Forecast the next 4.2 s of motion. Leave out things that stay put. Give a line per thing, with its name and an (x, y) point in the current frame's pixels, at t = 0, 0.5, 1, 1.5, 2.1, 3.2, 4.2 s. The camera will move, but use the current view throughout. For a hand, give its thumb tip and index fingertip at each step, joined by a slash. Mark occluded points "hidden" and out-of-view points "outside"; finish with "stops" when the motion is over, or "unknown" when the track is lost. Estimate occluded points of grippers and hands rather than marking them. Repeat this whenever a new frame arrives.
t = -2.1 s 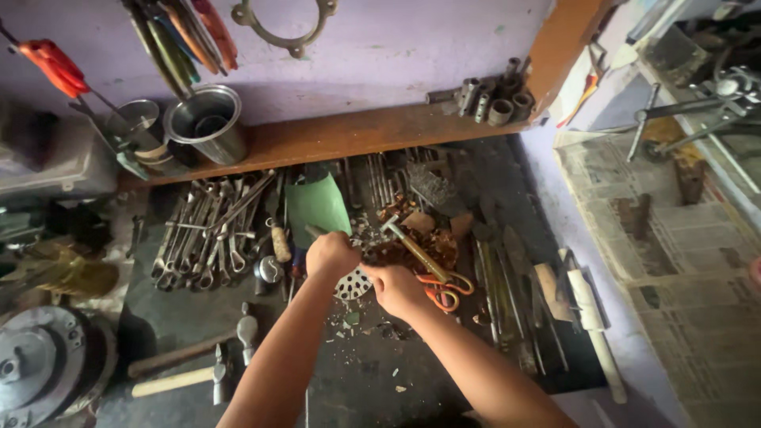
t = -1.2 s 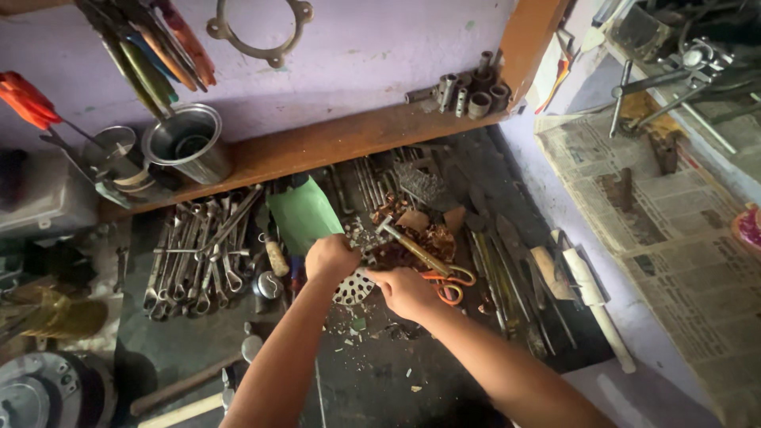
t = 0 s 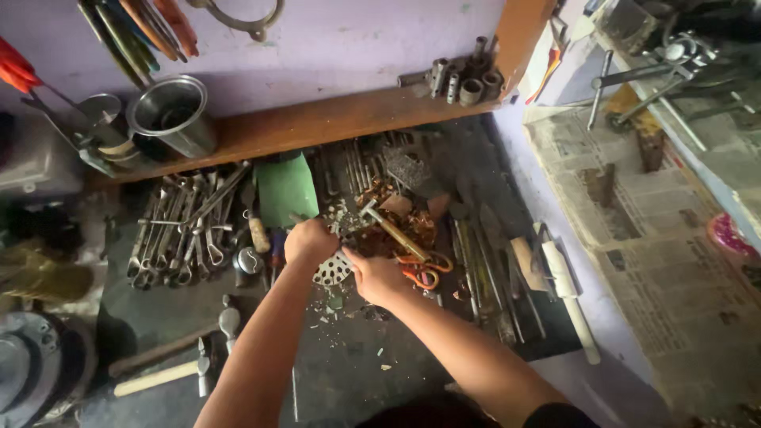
right hand: (355, 266)/(344, 248) (369, 275)/(355, 255) (357, 277)/(343, 254) (346, 262)/(336, 249) (346, 265)/(338, 251) (357, 283)/(344, 260) (361, 270)/(340, 253)

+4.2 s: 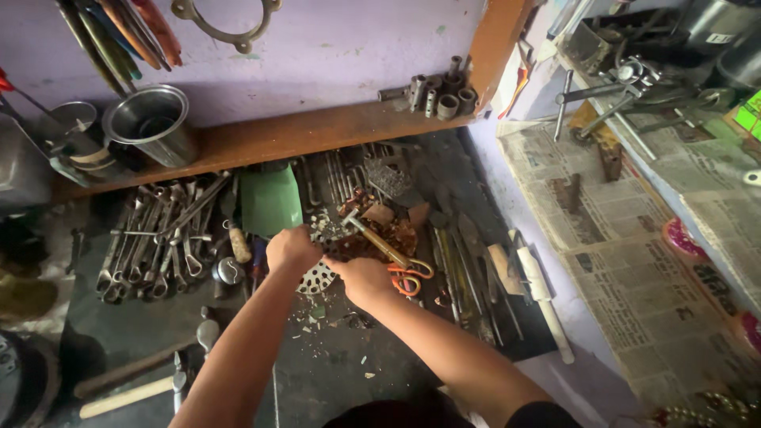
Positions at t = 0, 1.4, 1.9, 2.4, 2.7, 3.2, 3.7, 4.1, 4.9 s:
right hand: (348, 277)/(326, 260) (345, 283)/(327, 262) (357, 289)/(335, 268) (347, 282)/(323, 262) (343, 283)/(322, 263) (341, 283)/(322, 262) (355, 291)/(328, 272) (344, 293)/(332, 272) (359, 286)/(356, 258)

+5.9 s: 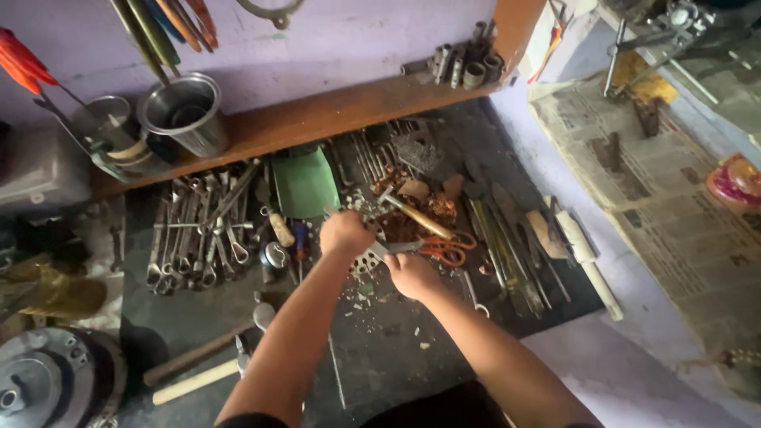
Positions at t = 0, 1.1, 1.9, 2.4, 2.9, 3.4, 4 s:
right hand: (387, 254)/(395, 264) (389, 248)/(401, 258) (397, 261)/(404, 268) (378, 250)/(391, 262) (379, 251)/(393, 259) (393, 259)/(409, 278) (402, 249)/(417, 258)

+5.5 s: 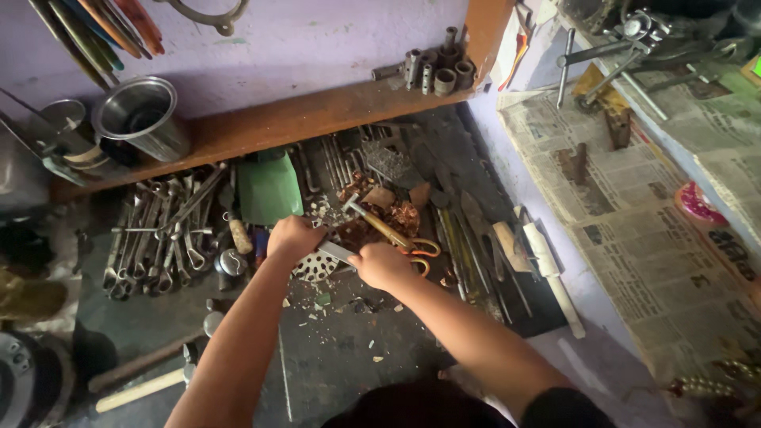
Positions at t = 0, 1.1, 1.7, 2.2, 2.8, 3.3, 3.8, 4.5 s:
flat metal file: (331, 248) (322, 246) (319, 245) (317, 246) (298, 238) (295, 239) (304, 247) (333, 232)
right hand: (351, 257)/(367, 269) (336, 251)/(355, 260) (331, 250)/(349, 258) (332, 252)/(351, 262) (329, 253)/(344, 259) (323, 252)/(339, 260) (335, 262)/(351, 269) (387, 259)/(388, 273)

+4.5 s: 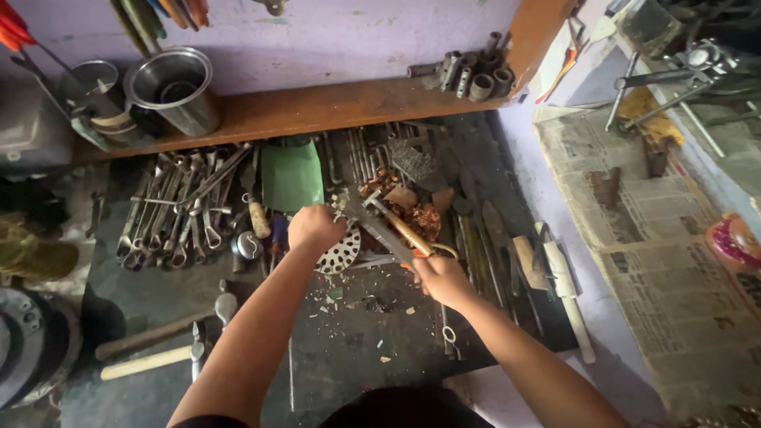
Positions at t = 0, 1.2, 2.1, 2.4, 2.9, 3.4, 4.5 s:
flat metal file: (380, 233) (383, 231) (327, 229) (319, 241) stops
perforated metal disc: (337, 247) (311, 203) (302, 200) stops
orange-handled scissors: (407, 263) (407, 263) (410, 250) (379, 261) (379, 272) stops
brown sandpaper piece: (402, 197) (402, 197) (402, 197) (402, 197) (402, 197) (409, 193) (379, 235)
left hand: (342, 221)/(331, 222) (305, 191)/(303, 188) (314, 262)/(299, 242) (331, 265)/(323, 237) (374, 289)/(376, 264) (378, 280)/(369, 271) (386, 245)/(385, 243)
right hand: (415, 261)/(413, 275) (410, 263)/(408, 270) (436, 258)/(441, 236) (415, 264)/(423, 244) (416, 218)/(421, 218) (398, 221)/(410, 209) (412, 251)/(414, 239)

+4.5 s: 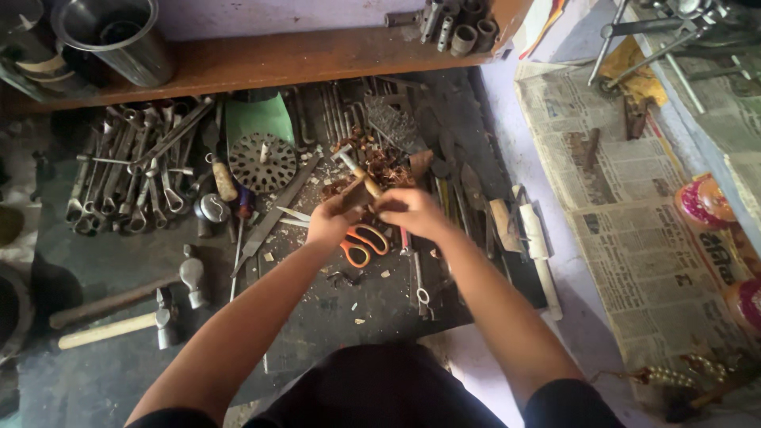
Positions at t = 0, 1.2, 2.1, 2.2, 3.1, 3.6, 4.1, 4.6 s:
orange-handled scissors: (351, 238) (351, 238) (351, 238) (351, 238) (351, 238) (351, 238) (341, 238) (443, 202)
brown sandpaper piece: (350, 199) (339, 200) (377, 205) (359, 197) (345, 168) (394, 146) (340, 261) (457, 199)
large metal shears: (477, 199) (477, 193) (374, 143) (364, 151) (347, 135) (319, 147) (327, 172) (323, 172)
left hand: (356, 209)/(356, 206) (336, 209)/(338, 217) (370, 206)/(379, 202) (360, 209)/(372, 197) (346, 177)/(352, 171) (332, 177)/(309, 155) (342, 187)/(338, 147) (333, 183)/(326, 152)
right hand: (383, 215)/(385, 202) (473, 191)/(484, 187) (384, 120)/(387, 107) (368, 134)/(372, 111) (361, 175)/(362, 137) (395, 154)/(387, 149) (347, 253)/(342, 242) (459, 205)/(456, 207)

